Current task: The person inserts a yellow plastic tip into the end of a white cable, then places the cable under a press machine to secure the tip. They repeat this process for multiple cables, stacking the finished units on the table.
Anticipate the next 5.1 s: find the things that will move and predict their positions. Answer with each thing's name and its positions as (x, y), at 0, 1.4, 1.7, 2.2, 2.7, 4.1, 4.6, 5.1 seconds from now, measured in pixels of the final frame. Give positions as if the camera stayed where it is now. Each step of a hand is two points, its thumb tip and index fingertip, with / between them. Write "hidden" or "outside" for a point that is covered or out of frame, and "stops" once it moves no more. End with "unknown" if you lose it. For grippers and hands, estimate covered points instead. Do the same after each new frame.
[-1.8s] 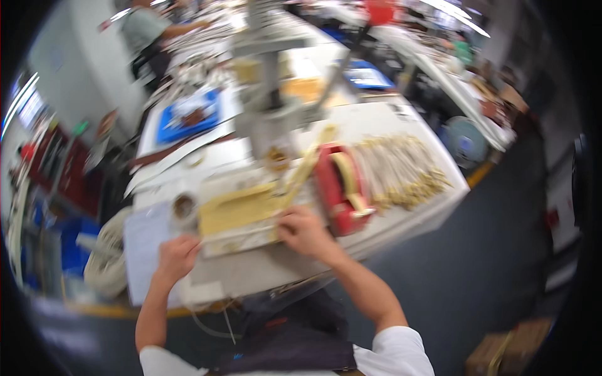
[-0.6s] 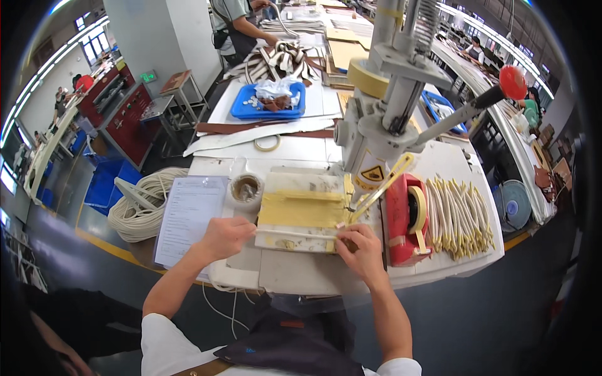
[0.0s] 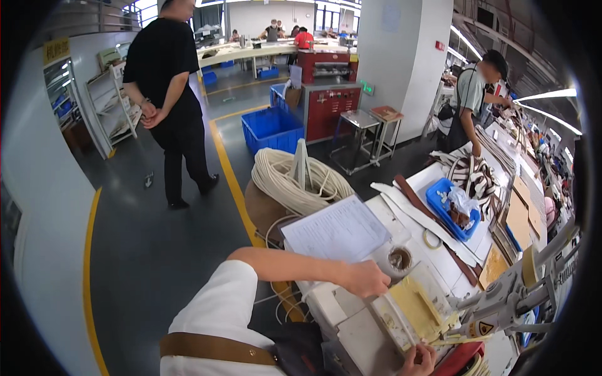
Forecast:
long white cord: (397, 310) (387, 308) (386, 306) (386, 310) (397, 312) (387, 349) (390, 349) (381, 367)
strip of yellow tape: hidden outside outside outside hidden (367, 345) (370, 347) (364, 363)
left hand: (375, 291)/(375, 288) (372, 290)/(372, 289) (373, 290)/(374, 290) (372, 292)/(375, 292) (373, 294)/(376, 293) (368, 339)/(376, 335) (367, 345)/(375, 341) (363, 364)/(363, 359)
right hand: (415, 348)/(421, 345) outside outside outside outside (369, 348)/(372, 354) (372, 350)/(374, 356) (365, 365)/(375, 367)

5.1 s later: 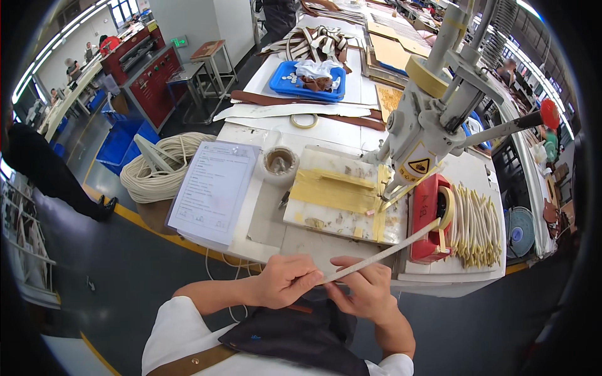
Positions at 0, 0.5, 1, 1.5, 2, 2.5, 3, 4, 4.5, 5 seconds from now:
long white cord: (343, 273) (351, 277) (358, 291) (359, 287) (351, 281) (353, 296) (357, 300) (308, 269) (290, 305) (196, 282)
strip of yellow tape: (325, 280) (330, 281) (342, 295) (338, 292) (331, 283) (338, 296) (339, 301) (318, 265) (309, 302) (369, 256)
left hand: (322, 284)/(317, 279) (331, 290)/(327, 280) (339, 300)/(336, 316) (326, 287)/(333, 272) (322, 295)/(331, 273) (328, 296)/(326, 313) (341, 307)/(337, 298) (277, 275)/(287, 271) (244, 319)/(254, 317) (145, 284)/(136, 267)
right hand: (327, 282)/(338, 278) (343, 273)/(342, 269) (343, 287)/(350, 261) (352, 306)/(339, 281) (335, 290)/(335, 279) (345, 294)/(341, 290) (345, 298)/(345, 285) (367, 253)/(354, 247) (382, 287)/(378, 282) (462, 223)/(466, 206)

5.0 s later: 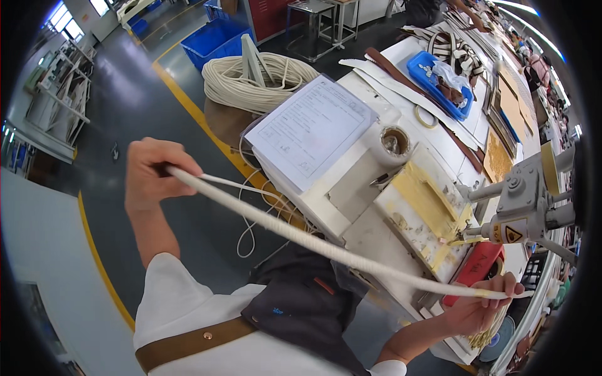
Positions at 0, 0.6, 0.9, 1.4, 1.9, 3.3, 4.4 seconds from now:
long white cord: (282, 228) (390, 282) (394, 263) (405, 246) (405, 246) (420, 229) (435, 234)
strip of yellow tape: (483, 293) (430, 282) (431, 268) (421, 248) (418, 247) (431, 235) (442, 235)
left hand: (198, 194)/(198, 170) (355, 276)/(356, 283) (366, 260)/(371, 254) (390, 249)/(393, 241) (387, 247)/(387, 243) (407, 229)/(418, 226) (418, 236)/(432, 232)
right hand: (506, 301)/(517, 290) (471, 280)/(482, 263) (463, 275)/(474, 262) (451, 251)/(460, 241) (454, 246)/(461, 235) (460, 236)/(463, 235) (461, 238)/(464, 236)

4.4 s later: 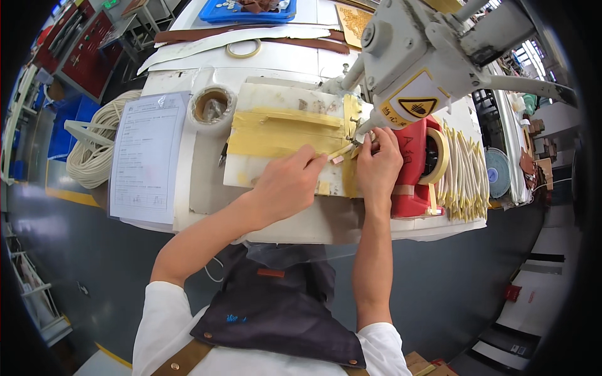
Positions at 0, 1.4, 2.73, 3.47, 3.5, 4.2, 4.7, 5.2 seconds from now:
long white cord: (331, 156) (336, 153) (336, 154) (314, 146) (312, 145) (313, 145) (305, 179) (305, 210)
short white cord piece with taped tips: hidden hidden (401, 135) (401, 135) (401, 135) (387, 117) (374, 151) (328, 218)
press lever with red knob: (550, 90) (550, 90) (559, 99) (558, 91) (561, 90) hidden hidden hidden
left hand: (311, 174)/(323, 159) (320, 167)/(336, 158) (316, 173)/(336, 158) (315, 156)/(313, 146) (313, 156)/(310, 147) (317, 156)/(309, 148) (310, 182)/(315, 171) (301, 222)/(306, 204)

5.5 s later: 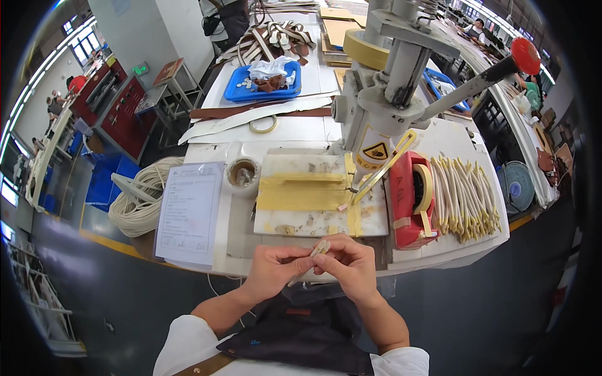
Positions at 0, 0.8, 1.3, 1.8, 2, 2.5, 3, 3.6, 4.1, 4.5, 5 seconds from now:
long white cord: (306, 263) (332, 257) (329, 261) (331, 264) (323, 290) (314, 241) (309, 246) (309, 248) (319, 247) (320, 252) (318, 253)
short white cord piece with taped tips: (320, 254) (350, 241) (353, 240) (363, 247) (445, 247) (463, 199) (467, 202) hidden hidden hidden hidden
strip of yellow tape: hidden hidden hidden hidden hidden hidden hidden (424, 224) (422, 226) (427, 230) (425, 248)
left hand: (312, 260)/(318, 251) (313, 274)/(320, 276) (307, 283)/(316, 281) (300, 284)/(306, 284) (283, 285)/(290, 282) (278, 268)/(283, 267) (277, 267)/(282, 268) (277, 269)/(282, 270) (283, 271)/(289, 270) (283, 273)/(287, 274) (278, 275)/(283, 277)
right hand: (319, 258)/(317, 247) (376, 209)/(367, 205) (388, 201)/(377, 200) (389, 219)/(382, 215) (477, 264)/(477, 252) (464, 203)/(464, 201) (466, 209)/(470, 199) (432, 229)/(435, 221) (428, 221)/(424, 227) (434, 221)/(425, 225) (433, 248)/(427, 238)

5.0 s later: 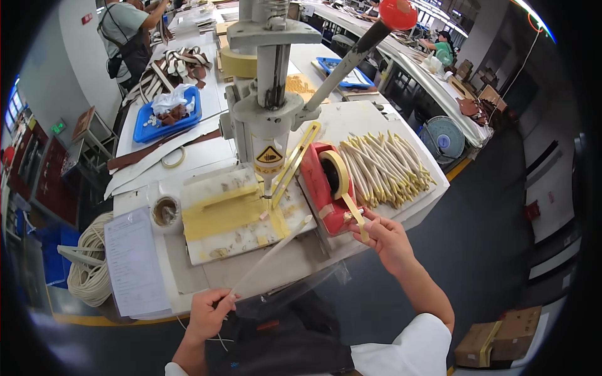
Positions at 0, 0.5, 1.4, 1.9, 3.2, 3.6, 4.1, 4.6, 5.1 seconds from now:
long white cord: (259, 265) (269, 259) (282, 277) (283, 282) (311, 294) (302, 288) (305, 294) (307, 296) (302, 290)
strip of yellow tape: (360, 226) (373, 217) (274, 291) (272, 295) (303, 309) (291, 299) (288, 300) (299, 307) (289, 304)
left hand: (231, 297)/(237, 298) (244, 288)/(250, 286) (264, 296)/(267, 287) (268, 301)/(267, 293) (299, 308)/(309, 328) (273, 305)/(272, 290) (285, 309)/(280, 301) (295, 315)/(295, 316) (282, 307)/(289, 313)
right hand: (367, 223)/(359, 216) (374, 223)/(377, 228) (273, 295)/(287, 291) (274, 297)/(287, 294) (300, 300)/(294, 267) (305, 299)/(292, 286) (292, 300)/(288, 292) (295, 296)/(299, 282) (294, 298)/(283, 301)

